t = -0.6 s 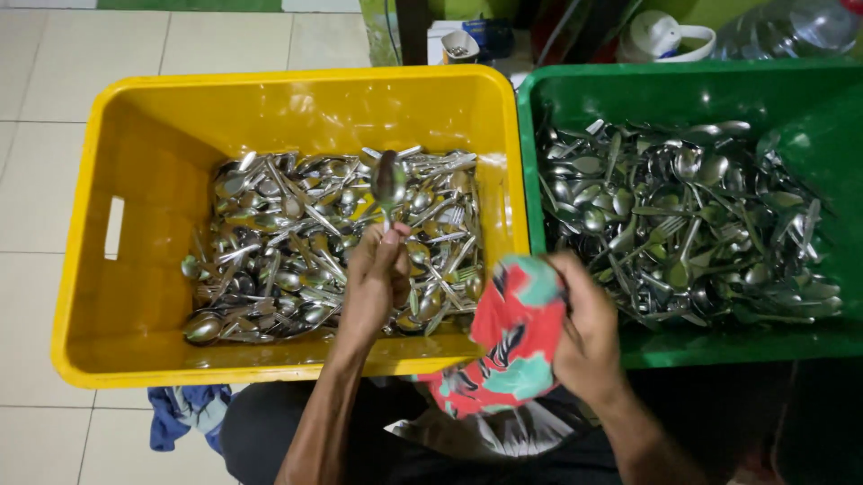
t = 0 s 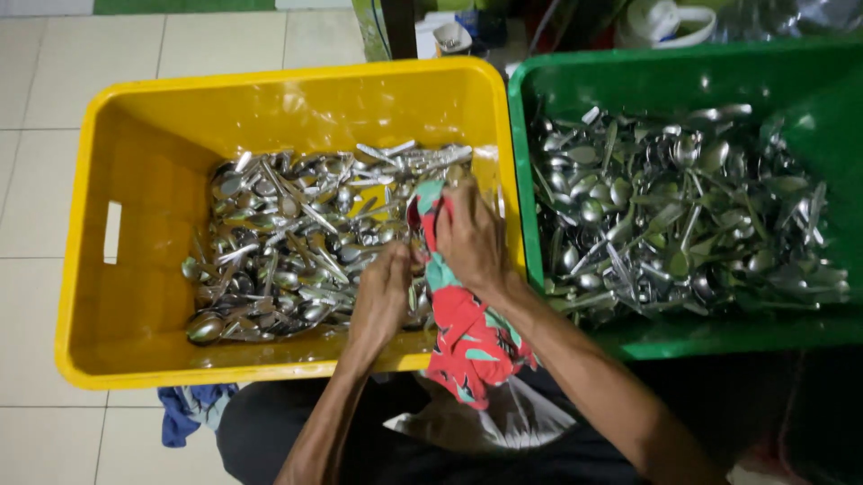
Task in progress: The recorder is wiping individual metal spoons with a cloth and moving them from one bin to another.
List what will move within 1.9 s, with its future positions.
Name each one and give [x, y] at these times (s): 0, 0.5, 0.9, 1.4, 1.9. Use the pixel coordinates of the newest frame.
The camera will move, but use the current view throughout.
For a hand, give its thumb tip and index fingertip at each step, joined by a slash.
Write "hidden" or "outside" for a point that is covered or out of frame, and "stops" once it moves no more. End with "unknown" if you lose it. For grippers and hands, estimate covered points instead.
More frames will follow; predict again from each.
red and teal patterned cloth: [467, 317] [459, 322] [464, 301] [458, 333] [457, 361]
metal spoon: [413, 242] [407, 246] [407, 226] [400, 311] [368, 245]
left hand: [398, 256]/[421, 270] [400, 259]/[415, 267] [392, 259]/[401, 244] [387, 225]/[406, 207] [346, 222]/[375, 225]
right hand: [442, 206]/[442, 196] [422, 214]/[406, 202] [452, 184]/[437, 180] [397, 257]/[405, 263] [379, 283]/[373, 274]

